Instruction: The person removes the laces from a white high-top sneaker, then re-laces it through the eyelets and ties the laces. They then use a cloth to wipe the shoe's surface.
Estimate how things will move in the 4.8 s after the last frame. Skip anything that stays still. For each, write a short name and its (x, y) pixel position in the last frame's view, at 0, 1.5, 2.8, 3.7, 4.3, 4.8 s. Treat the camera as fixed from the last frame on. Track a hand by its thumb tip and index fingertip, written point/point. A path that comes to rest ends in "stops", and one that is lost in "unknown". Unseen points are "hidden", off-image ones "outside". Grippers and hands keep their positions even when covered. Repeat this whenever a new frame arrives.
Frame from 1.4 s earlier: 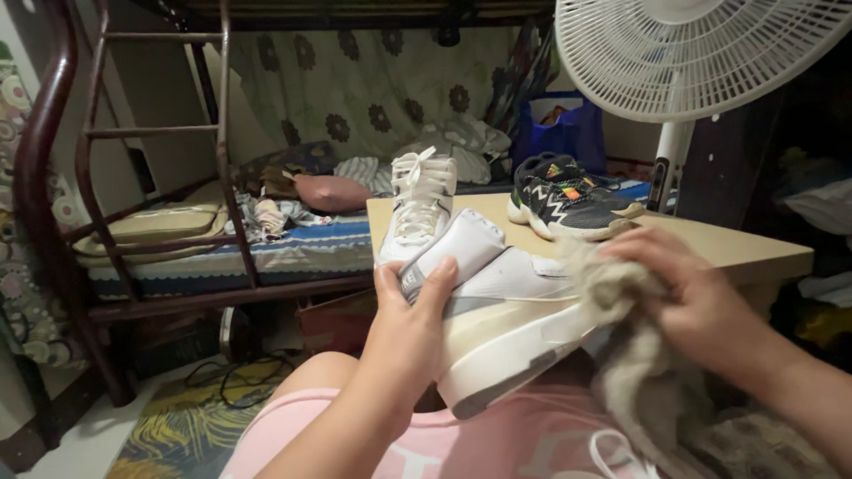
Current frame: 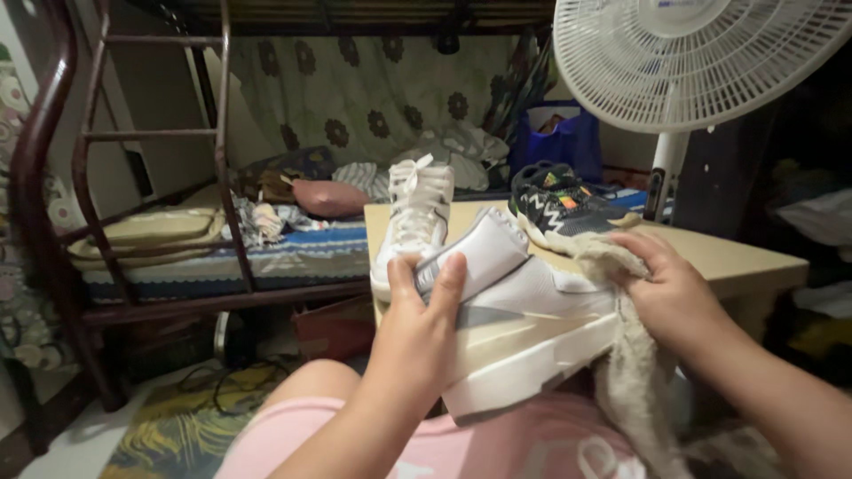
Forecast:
white high-top sneaker without laces: (506, 317) (503, 321) (499, 330) (506, 330) (541, 346) (506, 290)
beige cleaning cloth: (631, 339) (655, 349) (635, 322) (649, 344) (675, 375) (520, 338)
left hand: (457, 264)/(421, 258) (457, 279)/(406, 274) (451, 288)/(403, 283) (471, 296)/(416, 278) (519, 307)/(447, 257) (485, 269)/(417, 262)
right hand: (607, 266)/(598, 234) (650, 295)/(622, 251) (639, 293)/(588, 266) (654, 312)/(595, 277) (650, 311)/(603, 300) (532, 386)/(498, 344)

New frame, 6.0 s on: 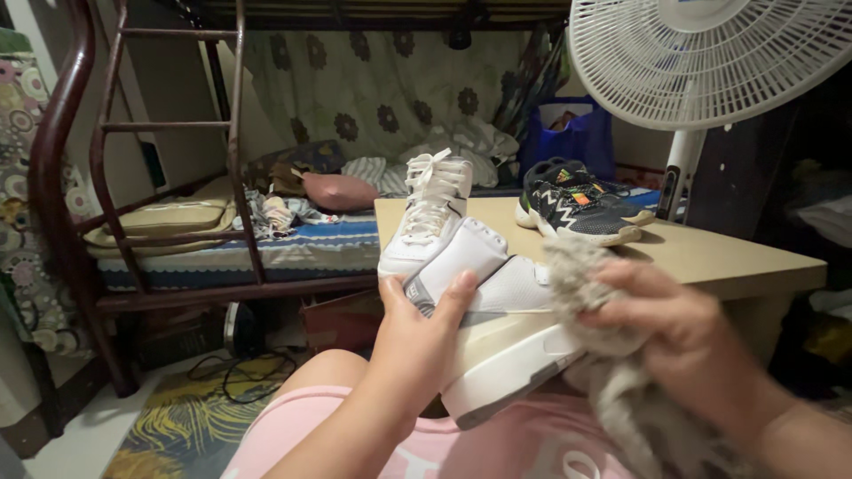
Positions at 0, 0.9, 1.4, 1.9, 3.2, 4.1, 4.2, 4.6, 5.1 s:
white high-top sneaker without laces: (499, 322) (533, 326) (583, 329) (536, 356) (562, 357) (565, 361) (562, 364) (578, 339) (553, 336)
beige cleaning cloth: (606, 339) (664, 346) (694, 364) (635, 314) (629, 360) (608, 342) (605, 345) (649, 324) (692, 347)
left hand: (468, 278)/(415, 263) (505, 293)/(440, 264) (526, 388)/(515, 285) (538, 282)/(476, 309) (512, 255)/(576, 298) (530, 252)/(591, 291) (523, 248)/(591, 286) (533, 261)/(590, 306) (630, 398)/(644, 417)
right hand: (619, 337)/(590, 314) (682, 321)/(633, 286) (697, 312)/(668, 276) (661, 333)/(610, 284) (645, 336)/(595, 289) (623, 360)/(581, 313) (644, 371)/(584, 318) (679, 308)/(622, 265) (688, 292)/(655, 261)

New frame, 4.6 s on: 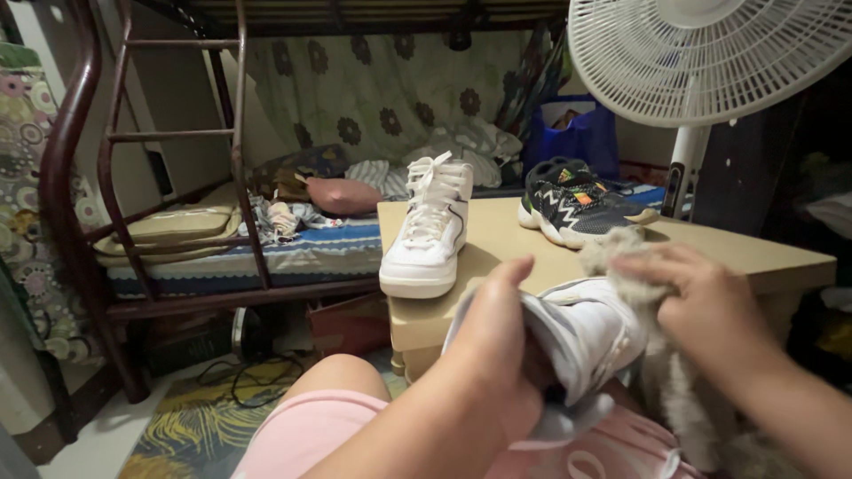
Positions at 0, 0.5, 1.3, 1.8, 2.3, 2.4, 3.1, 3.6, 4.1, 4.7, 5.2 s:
white high-top sneaker without laces: (579, 343) (553, 341) (508, 327) (548, 326) (564, 302) (550, 272) (514, 285) (492, 353) (466, 364) (464, 375) (474, 362)
beige cleaning cloth: (652, 326) (697, 349) (611, 342) (614, 281) (674, 291) (645, 261) (615, 313) (575, 342) (527, 353) (537, 364) (529, 339)
left hand: (532, 266)/(591, 310) (630, 404)/(648, 422) (509, 332)/(539, 328) (617, 375)/(584, 365) (620, 350)/(608, 336) (611, 325)/(599, 324) (564, 327)/(551, 304) (555, 311)/(495, 336) (479, 367)/(465, 241) (500, 370)/(486, 259) (499, 370)/(477, 258)
right hand: (682, 309)/(623, 268) (692, 293)/(657, 262) (633, 352)/(577, 306) (645, 307)/(594, 240) (692, 319)/(680, 237) (671, 277)/(648, 206) (615, 271)/(592, 222) (569, 280)/(562, 236) (526, 363)/(511, 310) (562, 352)/(541, 306) (528, 282)/(519, 265)

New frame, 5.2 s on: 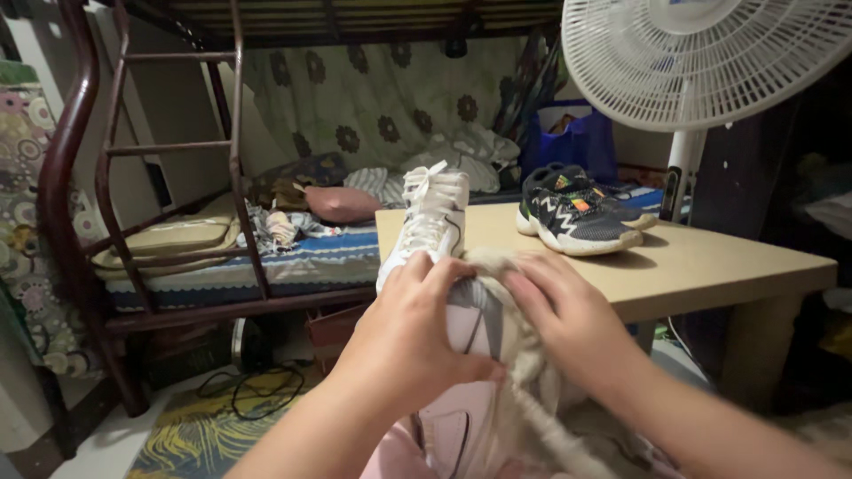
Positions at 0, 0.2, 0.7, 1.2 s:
beige cleaning cloth: (522, 346) (520, 366) (554, 353) (549, 396)
left hand: (492, 379)/(467, 267) (493, 366)/(471, 270) (502, 372)/(483, 277) (503, 372)/(479, 278)
right hand: (519, 288)/(510, 271) (541, 370)/(518, 330) (495, 257)/(484, 267) (560, 368)/(542, 316)

